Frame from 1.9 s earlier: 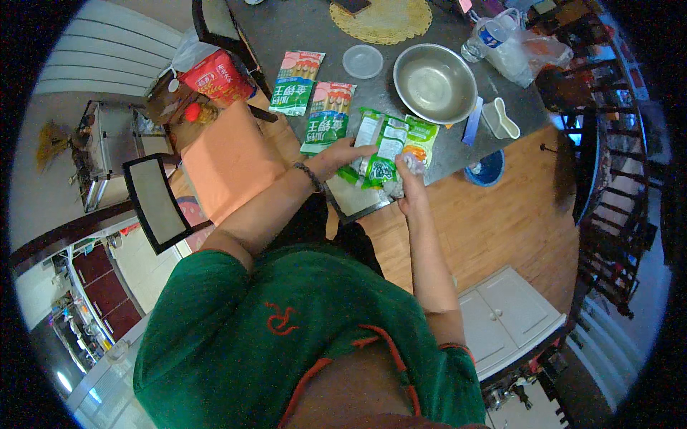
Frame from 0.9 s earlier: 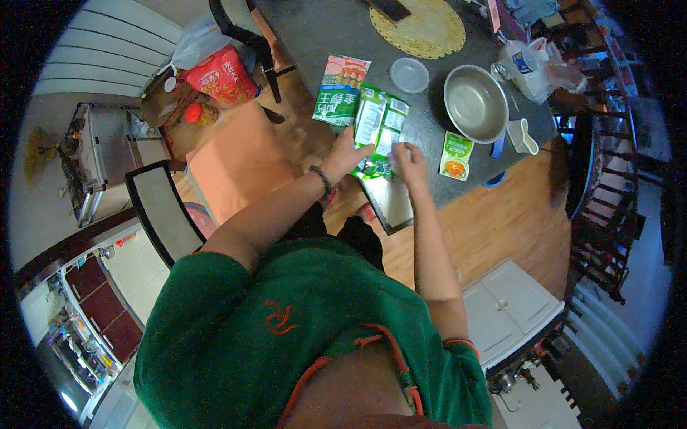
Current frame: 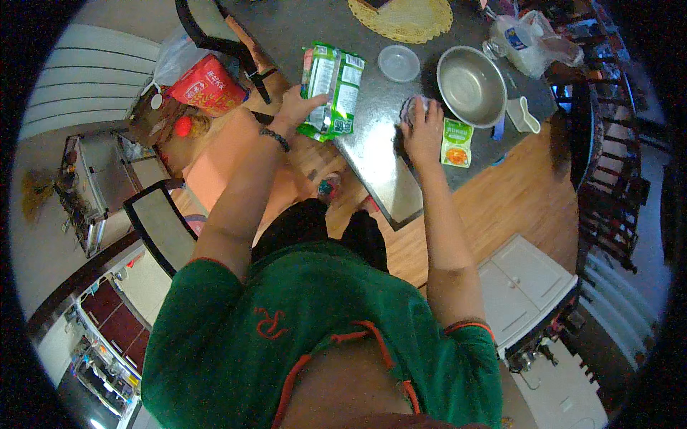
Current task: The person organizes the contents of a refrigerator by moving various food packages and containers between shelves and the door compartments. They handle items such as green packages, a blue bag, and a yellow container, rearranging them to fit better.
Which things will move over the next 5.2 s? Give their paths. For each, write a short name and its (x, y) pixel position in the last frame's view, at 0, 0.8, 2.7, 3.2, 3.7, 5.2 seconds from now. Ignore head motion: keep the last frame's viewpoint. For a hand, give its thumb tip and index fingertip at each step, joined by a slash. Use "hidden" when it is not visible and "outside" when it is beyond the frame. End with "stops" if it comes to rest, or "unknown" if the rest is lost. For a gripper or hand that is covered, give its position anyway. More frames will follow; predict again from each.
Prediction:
bright green food packages: (332, 92) (325, 94) (472, 262) (460, 304) (475, 332) (510, 418)
pink and green sausage pack: (307, 73) hidden (467, 314) outside (345, 351) (409, 166)
crumpled pale cloth: (414, 110) (345, 133) (558, 88) hidden hidden hidden
left hand: (328, 99)/(318, 94) (315, 95)/(326, 100) (464, 248)/(462, 253) (477, 286)/(461, 293) (495, 323)/(474, 333) (535, 419)/(539, 401)
right hand: (408, 124)/(421, 99) (360, 148)/(361, 135) (446, 311)/(453, 300) outside (324, 356)/(333, 363) (391, 177)/(403, 180)

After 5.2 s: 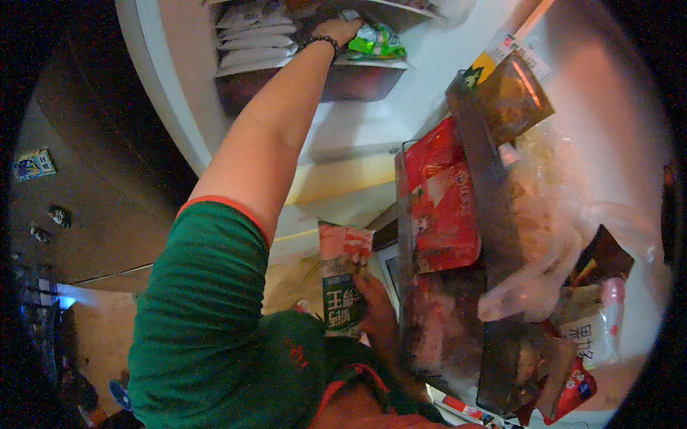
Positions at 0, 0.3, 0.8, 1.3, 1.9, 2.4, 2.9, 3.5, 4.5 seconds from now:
pink and green sausage pack: (345, 279) (338, 263) (287, 302) (275, 332) (265, 329) (263, 316) (263, 317) (263, 312) (245, 330)
yellow wrapped sausage stick: hidden hidden (308, 268) (308, 268) (308, 268) (308, 268) (308, 268) (307, 258) (252, 327)
left hand: (361, 22)/(343, 26) (350, 104)/(362, 96) (271, 300)/(292, 280) (270, 345)/(270, 330) (259, 329)/(260, 319) (260, 320)/(258, 315) (259, 321)/(257, 315) (258, 315)/(258, 310) (243, 333)/(239, 327)
right hand: (357, 279)/(347, 272) (351, 267)/(341, 261) (302, 294)/(293, 286) (275, 333)/(276, 322) (270, 331)/(263, 316) (303, 298)/(300, 288) (304, 276)/(308, 272) (305, 259)/(308, 257) (280, 329)/(280, 322)

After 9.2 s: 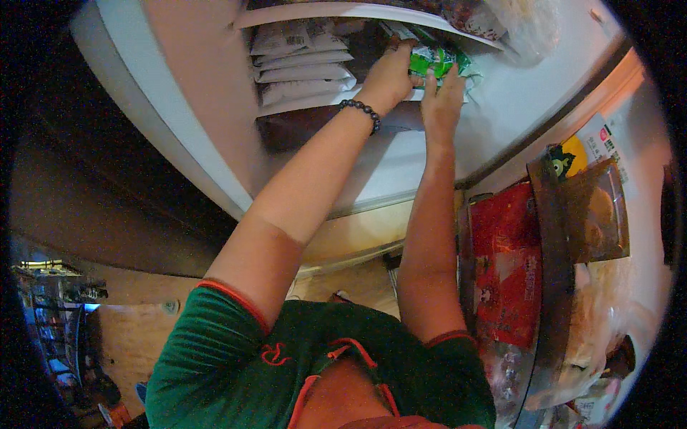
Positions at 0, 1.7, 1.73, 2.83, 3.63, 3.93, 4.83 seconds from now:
bright green food packages: (429, 59) (409, 54) (410, 56) (418, 60) (411, 28) (416, 33) (447, 43)
pink and green sausage pack: (465, 69) (469, 81) (469, 82) (447, 58) (437, 63) (444, 59) (464, 70)
left hand: (419, 83)/(411, 47) (339, 215)/(346, 201) (344, 210)/(351, 194) (407, 35)/(411, 41) outside (400, 22)/(405, 21) (410, 60)/(399, 49)
right hand: (431, 78)/(457, 67) (403, 69)/(429, 50) (404, 69)/(430, 51) (443, 62)/(453, 60) (424, 74)/(450, 65) (434, 76)/(452, 67) (460, 81)/(462, 81)

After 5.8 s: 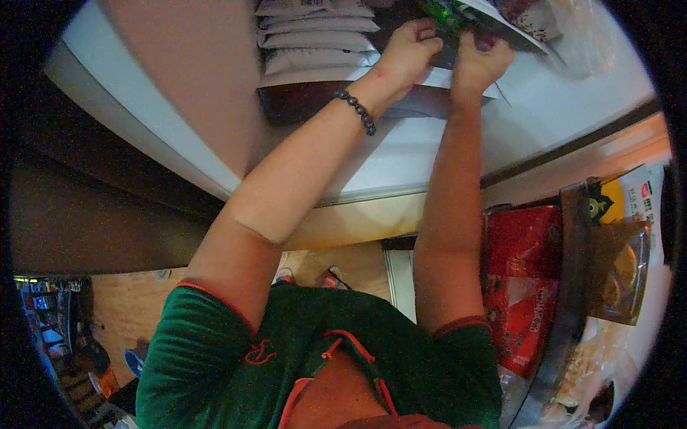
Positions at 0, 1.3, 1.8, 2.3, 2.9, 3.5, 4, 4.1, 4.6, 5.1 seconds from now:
white food tray with yellow label: hidden hidden hidden hidden hidden (448, 117) (417, 143) (416, 144) (421, 156) (430, 153)
left hand: (448, 42)/(443, 28) (420, 159)/(430, 156) (353, 237)/(363, 231) (334, 243)/(343, 239) (345, 242)/(352, 237) (413, 100)/(444, 103) (405, 158)/(416, 131) (405, 163)/(413, 135) (412, 196)/(418, 169) (422, 199)/(430, 171)
right hand: (467, 33)/(482, 35) outside outside outside outside (483, 149)/(488, 137) (451, 148)/(448, 131) (452, 142)/(447, 125) (464, 136)/(457, 130) (471, 126)/(462, 125)

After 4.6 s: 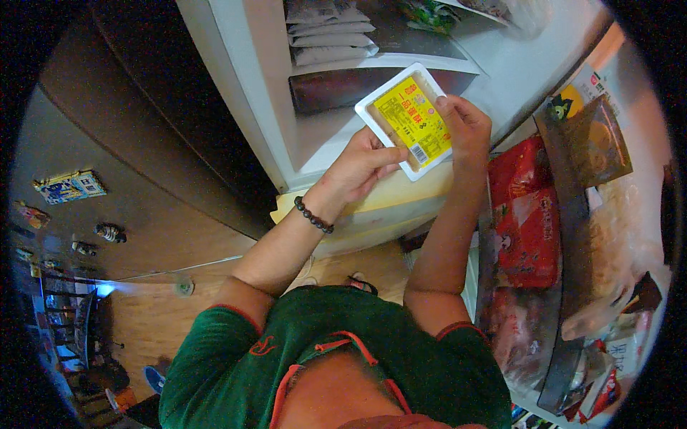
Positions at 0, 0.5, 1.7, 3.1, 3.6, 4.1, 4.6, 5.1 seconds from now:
white food tray with yellow label: (409, 121) (415, 117) (393, 22) hidden hidden hidden hidden hidden
left hand: (406, 150)/(408, 132) (414, 151)/(418, 131) (361, 195)/(366, 168) (311, 249)/(322, 236) (316, 253)/(321, 239) (307, 312)/(305, 303) (244, 398)/(238, 394) outside
right hand: (441, 100)/(436, 99) (445, 91)/(440, 95) outside (399, 90)/(383, 64) (437, 135)/(437, 132) (442, 74)/(424, 65) (165, 302)/(170, 268) (124, 391)/(127, 391)

